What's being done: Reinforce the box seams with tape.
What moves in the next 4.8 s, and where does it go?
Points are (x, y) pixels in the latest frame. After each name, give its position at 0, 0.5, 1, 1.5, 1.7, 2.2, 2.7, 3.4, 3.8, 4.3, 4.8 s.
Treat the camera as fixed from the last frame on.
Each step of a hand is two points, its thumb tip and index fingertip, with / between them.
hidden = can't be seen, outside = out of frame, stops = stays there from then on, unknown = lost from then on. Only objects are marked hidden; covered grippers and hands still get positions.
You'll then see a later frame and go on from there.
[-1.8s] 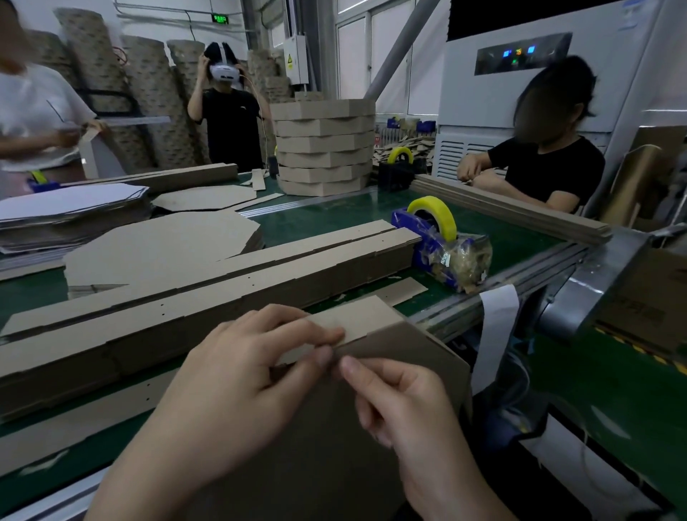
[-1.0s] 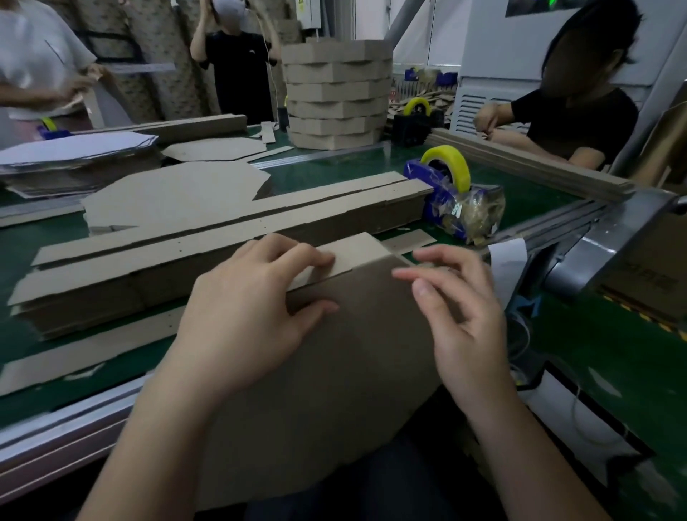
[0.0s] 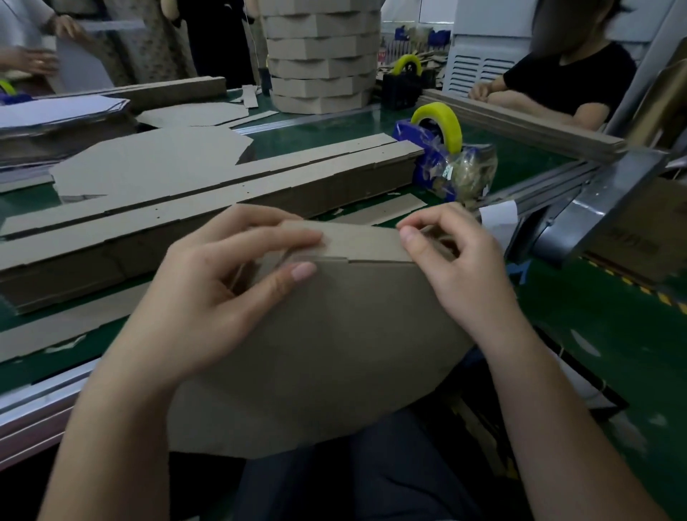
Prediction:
octagonal cardboard tray: (322, 338) (315, 342) (311, 341) (315, 332) (319, 328) (326, 323) (329, 320) (333, 321) (332, 323) (327, 326) (320, 326)
piece of clear tape: hidden hidden hidden hidden hidden (466, 142) (485, 149) (491, 188) (417, 162) (373, 255) (363, 256)
left hand: (313, 264)/(324, 236) (366, 263)/(375, 245) (358, 258)/(370, 245) (366, 252)/(377, 238) (371, 249)/(382, 238) (375, 247)/(382, 237) (376, 246)/(382, 238) (380, 245)/(385, 237) (373, 244)/(373, 242) (359, 254)/(366, 245) (360, 249)/(381, 239)
right hand: (404, 229)/(398, 230) (382, 235)/(377, 235) (380, 235)/(371, 243) (477, 134)/(475, 138) (474, 136)/(475, 144) (473, 143)/(473, 146) (498, 144)/(506, 146) (496, 181)/(495, 189) (428, 180)/(416, 192) (385, 251)/(367, 274) (369, 275)/(360, 296)

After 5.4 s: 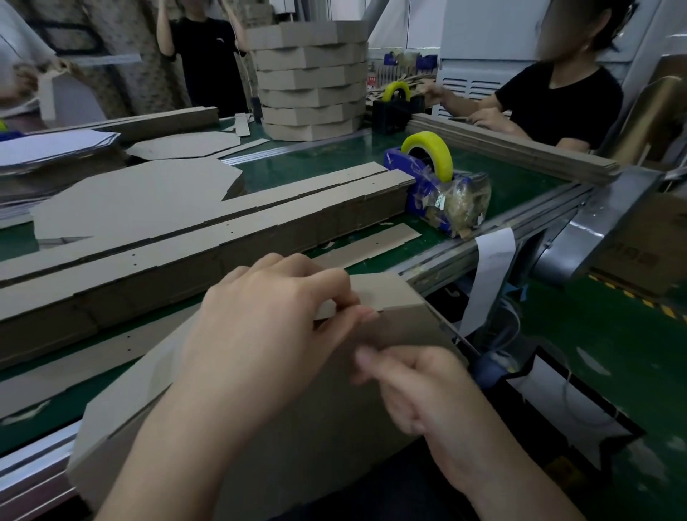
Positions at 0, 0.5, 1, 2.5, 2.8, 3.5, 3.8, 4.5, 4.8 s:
octagonal cardboard tray: (295, 414) (298, 416) (314, 399) (323, 386) (326, 384) (332, 374) (328, 383) (324, 400) (317, 400)
piece of clear tape: hidden hidden hidden (460, 169) (461, 167) (483, 203) (488, 211) (376, 305) (367, 313)
left hand: (375, 307)/(347, 317) (352, 362)/(332, 310) (344, 340)/(351, 270) (367, 308)/(373, 298) (371, 311)/(374, 300) (372, 306)/(376, 296) (376, 309)/(378, 296) (366, 325)/(365, 315) (363, 325)/(353, 312)
right hand: (359, 352)/(350, 385) (418, 284)/(393, 295) (438, 274)/(426, 267) (464, 164)/(461, 183) (468, 168)/(465, 174) (495, 198)/(503, 203) (496, 203)/(498, 214) (385, 321)/(368, 338) (379, 322)/(362, 349)

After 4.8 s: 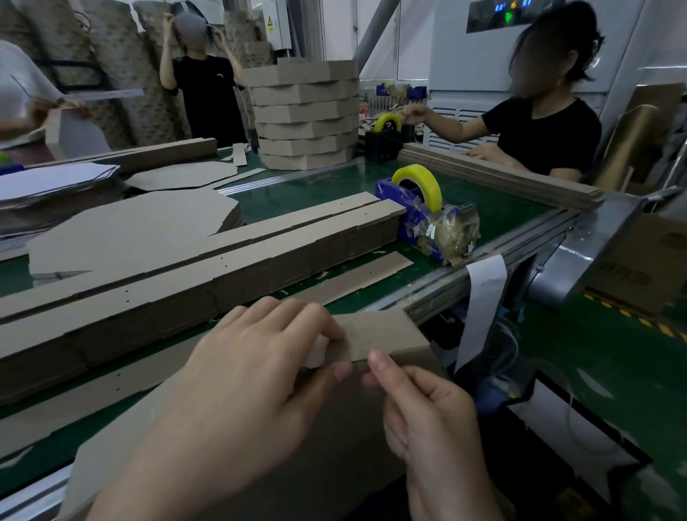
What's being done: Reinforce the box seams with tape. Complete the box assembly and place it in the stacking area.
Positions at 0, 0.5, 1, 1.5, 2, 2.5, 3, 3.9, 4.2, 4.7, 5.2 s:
octagonal cardboard tray: (306, 446) (301, 455) (298, 451) (314, 447) (331, 425) (341, 394) (348, 387) (357, 377) (364, 373) (352, 395) (342, 405)
piece of clear tape: hidden hidden hidden hidden hidden hidden (449, 193) (473, 218) (472, 222) (428, 274) (374, 330)
left hand: (351, 366)/(342, 351) (370, 348)/(359, 351) (360, 364)/(336, 366) (328, 439)/(325, 345) (360, 375)/(351, 328) (376, 353)/(367, 318) (378, 349)/(371, 317) (383, 334)/(372, 312) (386, 331)/(373, 305) (388, 350)/(374, 318) (390, 358)/(370, 331)
right hand: (368, 362)/(353, 389) (325, 403)/(327, 398) (359, 408)/(355, 438) (394, 325)/(379, 339) (381, 320)/(386, 330) (464, 183)/(464, 195) (453, 195)/(453, 202) (481, 219)/(495, 223) (477, 225)/(487, 232) (429, 250)/(437, 262) (394, 323)/(407, 337)

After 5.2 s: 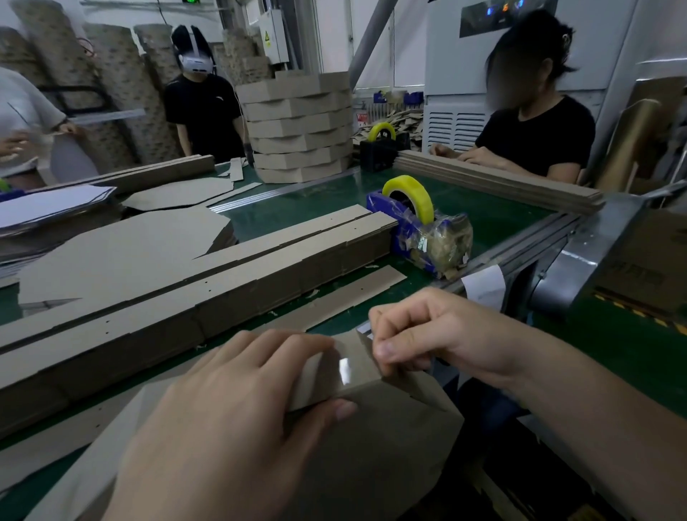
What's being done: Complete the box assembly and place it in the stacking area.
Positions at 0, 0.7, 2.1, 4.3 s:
octagonal cardboard tray: (311, 457) (318, 460) (329, 421) (312, 449)
piece of clear tape: (348, 367) (368, 371) hidden hidden
piece of clear tape: hidden hidden (441, 201) (348, 333)
left hand: (361, 404)/(346, 367) (356, 414)/(371, 397) (356, 376)/(346, 390) (339, 400)/(339, 355)
right hand: (371, 358)/(383, 375) (372, 366)/(397, 389) (448, 203)/(451, 208) (355, 340)/(375, 353)

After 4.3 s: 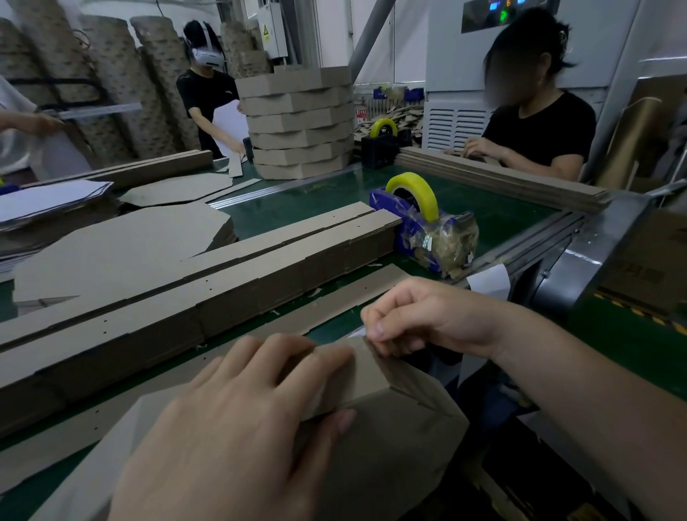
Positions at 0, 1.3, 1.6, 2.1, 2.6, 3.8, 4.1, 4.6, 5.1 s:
octagonal cardboard tray: (322, 457) outside hidden hidden (174, 4) (299, 182) (291, 191) (288, 189) (301, 193)
left hand: (351, 406)/(349, 358) (310, 502)/(288, 393) unknown
right hand: (365, 342)/(386, 356) (327, 455)/(296, 353) unknown

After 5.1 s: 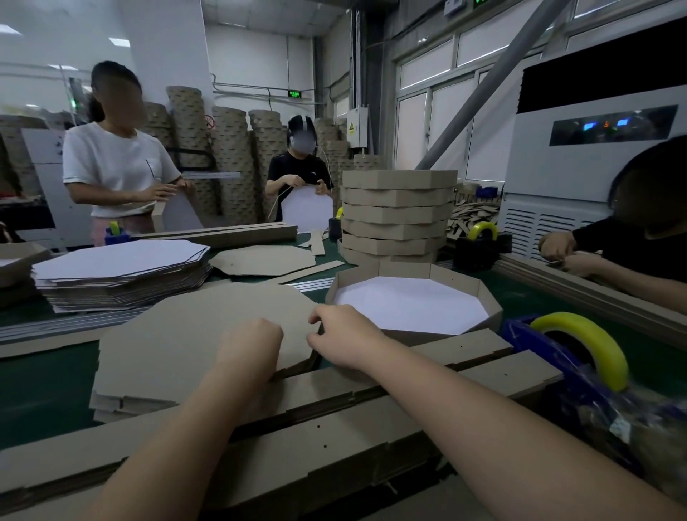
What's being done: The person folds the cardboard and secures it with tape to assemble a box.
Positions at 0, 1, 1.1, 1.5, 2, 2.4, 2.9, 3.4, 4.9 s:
flat octagonal cardboard panel: (209, 338) (191, 354) (176, 363) outside hidden outside outside outside outside
creased cardboard strip: (360, 424) (360, 424) (360, 424) (360, 424) (360, 424) (360, 424) (304, 443) (288, 435) outside
left hand: (271, 348)/(270, 342) (241, 373)/(254, 361) (169, 339)/(179, 311) outside outside (245, 499)/(248, 486) (214, 504)/(218, 460) outside/(201, 483) outside
right hand: (311, 331)/(309, 316) (318, 344)/(310, 310) (337, 374)/(328, 322) outside outside outside outside (328, 453)/(314, 472) outside

